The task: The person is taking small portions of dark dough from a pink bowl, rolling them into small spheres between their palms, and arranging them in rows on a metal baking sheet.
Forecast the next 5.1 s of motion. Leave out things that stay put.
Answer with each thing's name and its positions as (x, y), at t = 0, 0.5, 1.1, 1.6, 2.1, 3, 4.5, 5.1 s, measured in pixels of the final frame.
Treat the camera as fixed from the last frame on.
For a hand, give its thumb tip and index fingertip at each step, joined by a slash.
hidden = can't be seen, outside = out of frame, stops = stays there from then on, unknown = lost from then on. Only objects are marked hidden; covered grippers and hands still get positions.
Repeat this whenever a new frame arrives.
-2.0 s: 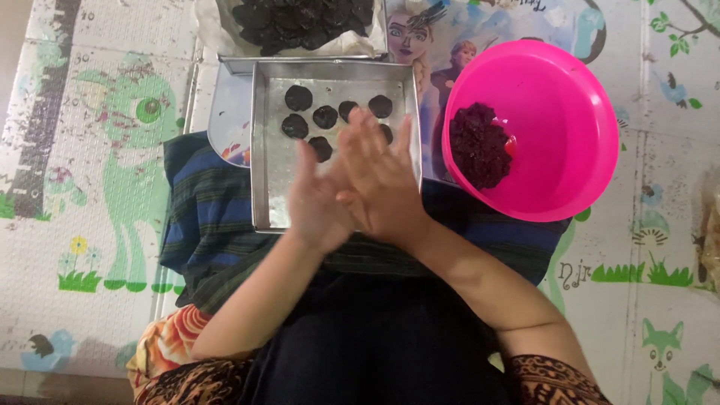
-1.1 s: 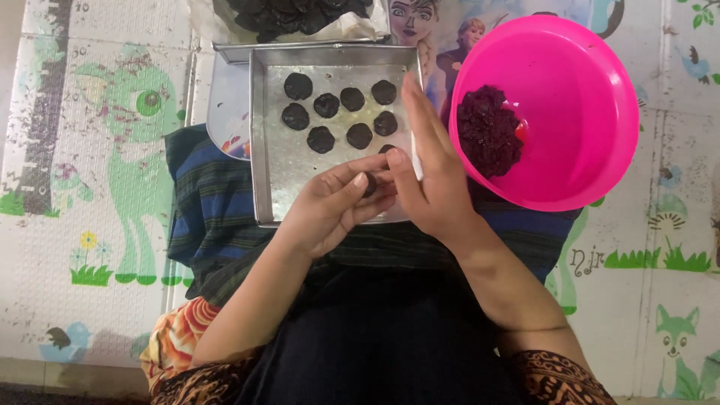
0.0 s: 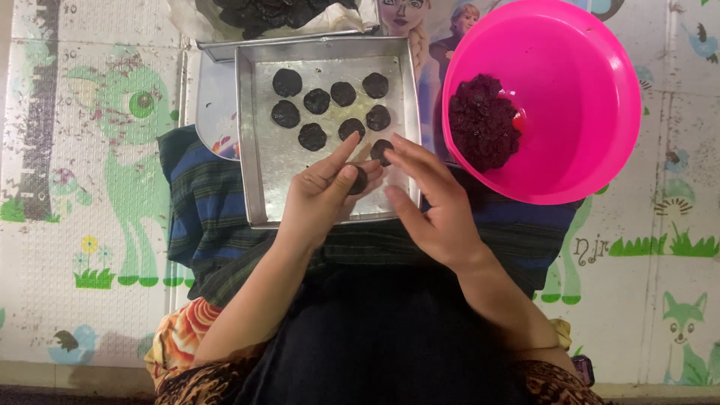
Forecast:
small dark dough piece: (356, 180) (377, 170) (370, 178) (371, 172) (372, 176) (383, 171) (369, 173) (373, 175)
left hand: (350, 167)/(352, 137) (363, 180)/(357, 160) (363, 176)/(359, 167) (361, 176)/(361, 160) (362, 179)/(361, 161) (368, 177)/(370, 161) (361, 170)/(364, 151) (365, 178)/(359, 145)
right hand: (384, 191)/(382, 152) (373, 176)/(375, 159) (367, 187)/(371, 157) (375, 179)/(377, 160) (378, 180)/(375, 169) (373, 178)/(375, 156) (369, 172)/(371, 154) (381, 169)/(379, 167)

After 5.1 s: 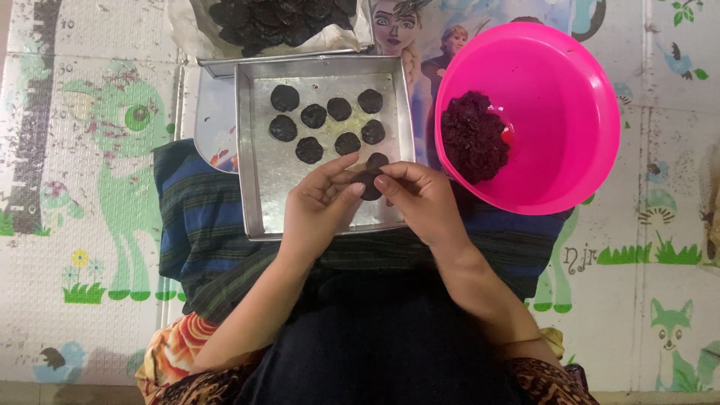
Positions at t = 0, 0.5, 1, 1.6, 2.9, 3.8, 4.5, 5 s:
small dark dough piece: (369, 185) (353, 180) (317, 179) (358, 179) (356, 177) (356, 177) hidden hidden
small dark dough piece: hidden hidden hidden hidden hidden (512, 97) (438, 142) (379, 179)
left hand: (361, 187)/(355, 156) (356, 182)/(343, 153) (317, 186)/(319, 161) (354, 177)/(353, 161) (373, 199)/(377, 189) (366, 200)/(374, 187) (368, 172)/(396, 157) (361, 165)/(373, 153)
right hand: (377, 179)/(375, 177) (387, 174)/(384, 153) (495, 244)/(484, 222) (562, 220)/(565, 198) (459, 119)/(473, 100) (512, 109)/(499, 86) (420, 168)/(421, 101) (368, 188)/(370, 155)

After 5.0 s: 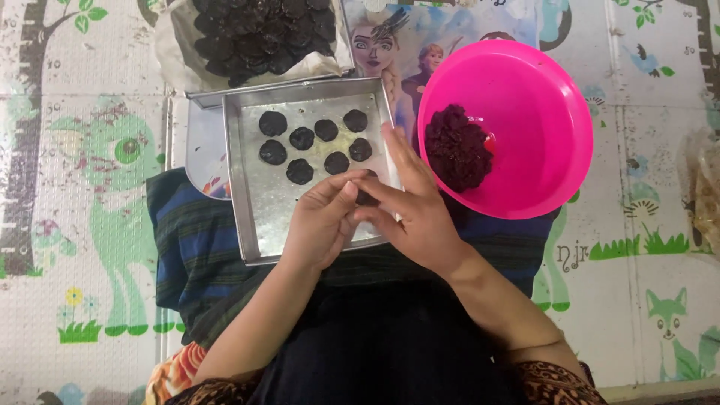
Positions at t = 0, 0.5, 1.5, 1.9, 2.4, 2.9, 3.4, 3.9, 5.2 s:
small dark dough piece: (367, 195) hidden hidden hidden hidden hidden hidden hidden (347, 189)
left hand: (349, 183)/(360, 171) (310, 176)/(350, 156) (289, 165)/(341, 138) (301, 183)/(365, 175) (294, 169)/(351, 140) (293, 169)/(347, 147) (324, 183)/(359, 157) (282, 172)/(335, 158) (339, 199)/(327, 162)
right hand: (357, 204)/(356, 173) (314, 229)/(329, 146) (329, 276)/(347, 154) (318, 284)/(315, 173) (316, 245)/(328, 142) (304, 282)/(290, 195) (322, 226)/(324, 150) (301, 268)/(289, 194) (347, 201)/(347, 182)

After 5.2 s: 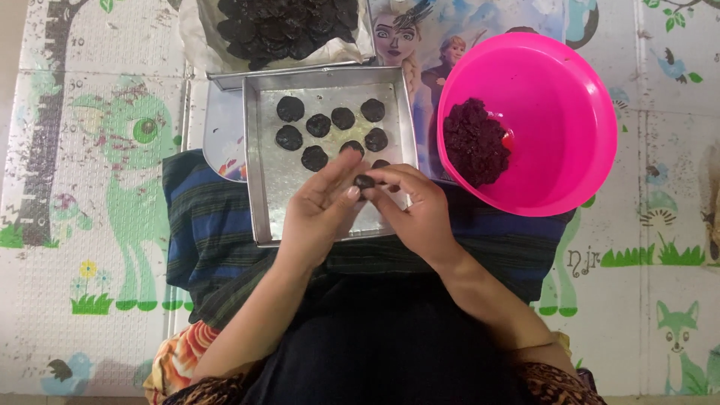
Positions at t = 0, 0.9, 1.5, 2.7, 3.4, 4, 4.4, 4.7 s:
small dark dough piece: (363, 181) (372, 184) (370, 189) (368, 190) (361, 188) (344, 186) (319, 183) (325, 201)
left hand: (354, 191)/(345, 152) (370, 200)/(358, 170) (368, 201)/(354, 169) (361, 200)/(351, 172) (360, 203)/(346, 167) (329, 191)/(295, 144) (264, 168)/(227, 136) (270, 177)/(236, 145)
right hand: (363, 193)/(364, 174) (376, 183)/(373, 177) (373, 185)/(371, 182) (370, 195)/(368, 185) (369, 183)/(366, 181) (341, 200)/(341, 178) (322, 188)/(319, 175) (327, 198)/(324, 192)

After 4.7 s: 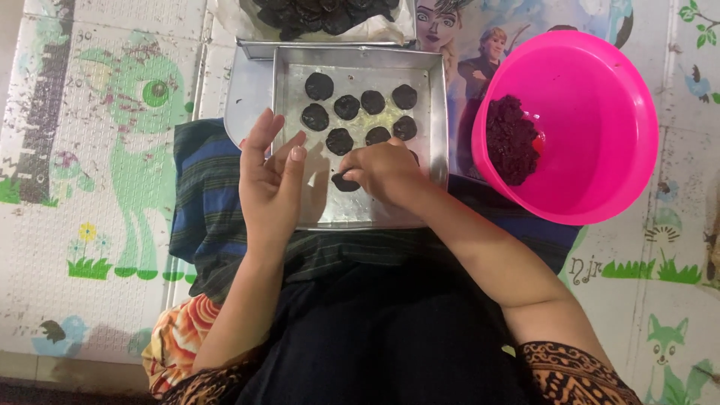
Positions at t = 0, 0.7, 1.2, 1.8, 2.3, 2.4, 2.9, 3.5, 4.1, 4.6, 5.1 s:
small dark dough piece: (345, 180) (363, 175) stops
small dark dough piece: hidden hidden hidden hidden hidden hidden (535, 138) (544, 139) (551, 149) (574, 145) (576, 155)
left hand: (299, 150)/(266, 112) (330, 159)/(325, 132) (361, 165)/(360, 142) (372, 166)/(372, 144) (384, 168)/(383, 147) (383, 169)/(383, 147) (380, 170)/(380, 147) (518, 141)/(526, 114) (541, 139)/(543, 125) (565, 153)/(575, 125) (564, 138)/(563, 113)
right hand: (348, 178)/(344, 170) (557, 122)/(565, 95) (507, 170)/(527, 139) (495, 163)/(517, 131) (504, 150)/(522, 135) (515, 138)/(528, 133) (519, 158)/(528, 131) (544, 154)/(566, 114) (546, 160)/(575, 132) (579, 161)/(599, 147) (566, 165)/(601, 141)

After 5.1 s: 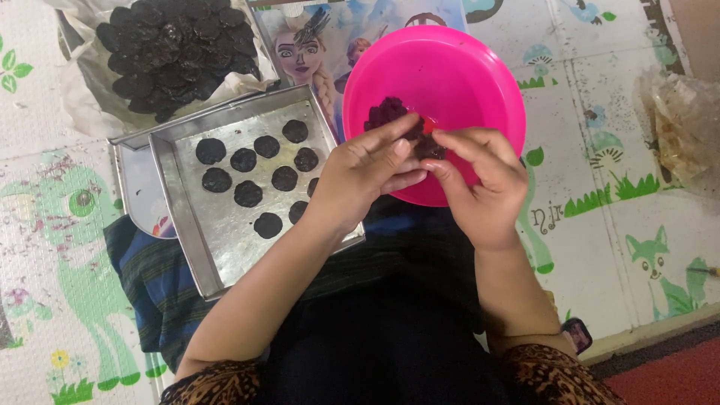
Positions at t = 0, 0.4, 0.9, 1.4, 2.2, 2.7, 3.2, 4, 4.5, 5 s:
small dark dough piece: (426, 150) (425, 165) (421, 162) (407, 166) (387, 173) (375, 152) hidden hidden hidden hidden
left hand: (404, 140)/(410, 113) (416, 163)/(412, 121) (417, 170)/(414, 125) (421, 192)/(427, 142) (375, 164)/(394, 147) (362, 144)/(377, 134) (230, 209)/(267, 202) (225, 193)/(279, 154) (243, 196)/(292, 166) (250, 188)/(298, 160)
right hand: (422, 161)/(436, 132) (417, 179)/(422, 145) (414, 179)/(420, 147) (405, 191)/(408, 170) (463, 139)/(453, 123) (420, 118)/(423, 99) (262, 228)/(277, 140) (243, 282)/(227, 203) (253, 262)/(237, 185) (272, 250)/(259, 175)

